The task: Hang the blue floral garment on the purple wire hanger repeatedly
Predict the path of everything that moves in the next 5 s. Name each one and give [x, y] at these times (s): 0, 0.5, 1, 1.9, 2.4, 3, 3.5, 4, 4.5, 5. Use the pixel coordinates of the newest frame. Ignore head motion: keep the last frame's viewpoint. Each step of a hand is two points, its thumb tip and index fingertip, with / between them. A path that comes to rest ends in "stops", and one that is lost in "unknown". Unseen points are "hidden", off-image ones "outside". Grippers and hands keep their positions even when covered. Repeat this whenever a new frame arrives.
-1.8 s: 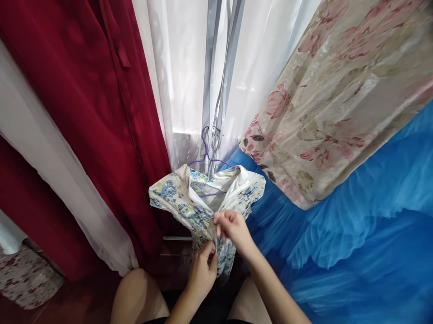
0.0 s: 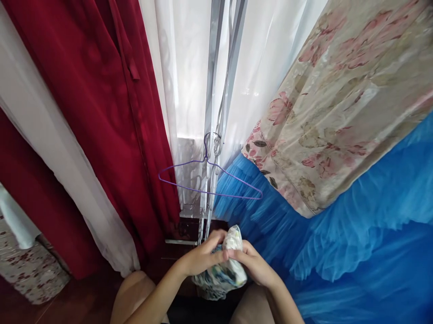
blue floral garment: [222, 270] [236, 230] [206, 221] [203, 233] [135, 277] [217, 227] [207, 223] [204, 235] [201, 230] [223, 214]
purple wire hanger: [208, 173] [208, 173] [205, 170] [169, 160] [153, 230] [234, 162] [217, 169] [222, 170] stops
left hand: [232, 259]/[236, 245] [199, 244]/[194, 254] [149, 187]/[146, 184] [161, 159]/[155, 172] [218, 189]/[216, 204] [144, 209]/[170, 200] [175, 235]/[174, 230] [180, 249]/[178, 245] [180, 255]/[172, 248] [221, 256]/[222, 257]
right hand: [228, 250]/[228, 260] [259, 174]/[258, 174] [238, 181]/[231, 177] [243, 195]/[232, 201] [229, 209]/[225, 212] [294, 189]/[288, 192] [277, 193]/[272, 194] [273, 233]/[276, 235] [206, 247]/[206, 261] [225, 235]/[224, 248]

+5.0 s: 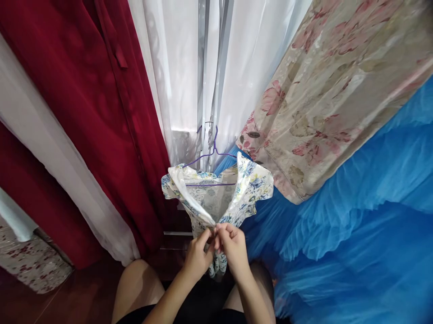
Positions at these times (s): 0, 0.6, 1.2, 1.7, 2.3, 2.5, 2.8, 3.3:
blue floral garment: [216, 202] [204, 206] [204, 202] [217, 207] [242, 196] [242, 214] [241, 244] [212, 267]
left hand: [215, 241]/[216, 242] [200, 239]/[205, 243] [189, 155]/[190, 156] unknown
right hand: [217, 221]/[217, 233] [219, 168]/[217, 175] [207, 189]/[211, 198] [222, 213]/[220, 222] [238, 222]/[230, 210] [232, 245]/[224, 236] [228, 264]/[231, 260] [235, 261]/[232, 265]

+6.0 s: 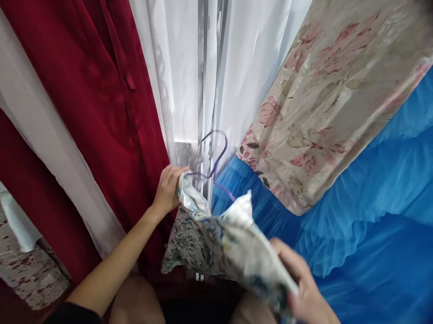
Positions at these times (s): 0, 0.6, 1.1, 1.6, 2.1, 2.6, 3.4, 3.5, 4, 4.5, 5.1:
blue floral garment: [220, 243] [200, 233] [192, 228] [188, 231] [188, 225] [196, 214] [190, 223] [191, 222] [187, 208] [205, 233] [226, 277]
purple wire hanger: [212, 176] [203, 172] [195, 170] stops

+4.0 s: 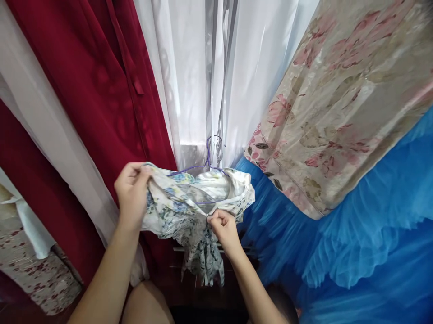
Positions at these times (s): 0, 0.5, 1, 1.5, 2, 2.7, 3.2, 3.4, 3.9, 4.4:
blue floral garment: [198, 212] [216, 237] [241, 285] [240, 283] [223, 298] [194, 240] [198, 225] [209, 221] [227, 233] [216, 234]
purple wire hanger: [208, 173] [208, 173] [208, 173] [208, 173] [208, 173] [208, 173] [206, 179] [209, 176] [207, 171] [218, 171]
left hand: [150, 168]/[149, 169] [188, 217]/[188, 219] [248, 256]/[249, 247] outside/[243, 268] [198, 316]/[203, 313] [153, 203]/[149, 202] [183, 178]/[184, 173] [179, 177]/[187, 178] [171, 179]/[176, 180] [159, 196]/[163, 195]
right hand: [207, 215]/[215, 223] [223, 251]/[227, 245] [256, 263]/[263, 268] [244, 258]/[255, 266] [237, 275]/[254, 272] [229, 215]/[225, 215] [235, 216]/[224, 208] [258, 206]/[261, 185] [263, 184]/[256, 193] [275, 194]/[259, 197]

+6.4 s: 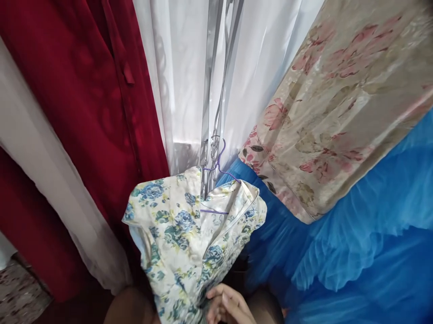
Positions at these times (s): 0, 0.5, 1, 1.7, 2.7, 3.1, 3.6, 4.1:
blue floral garment: hidden [193, 226] [188, 230] [208, 228] [200, 218] [211, 232] [243, 257] [247, 287]
right hand: [223, 293]/[207, 298] [201, 247]/[202, 259] [211, 257]/[216, 271] [220, 200]/[225, 216] [209, 214]/[215, 223] [229, 232]/[229, 244] [245, 250]/[226, 255] [287, 270]/[267, 253]

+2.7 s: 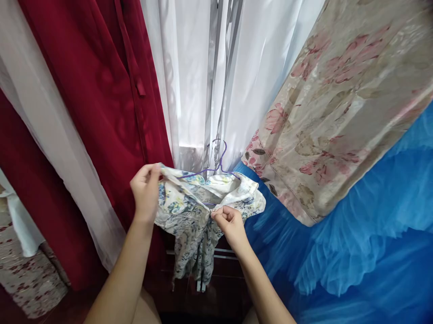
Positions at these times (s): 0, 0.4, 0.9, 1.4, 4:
blue floral garment: [202, 214] [213, 230] [242, 255] [245, 284] [221, 262]
purple wire hanger: [219, 171] [219, 171] [219, 171] [219, 171] [203, 208]
left hand: [159, 165]/[161, 168] [167, 220]/[170, 219] [239, 241]/[238, 250] [204, 286]/[197, 284] [193, 200]/[193, 183]
right hand: [210, 212]/[215, 220] [229, 231]/[229, 242] [244, 247]/[226, 252] [284, 268]/[266, 252] unknown

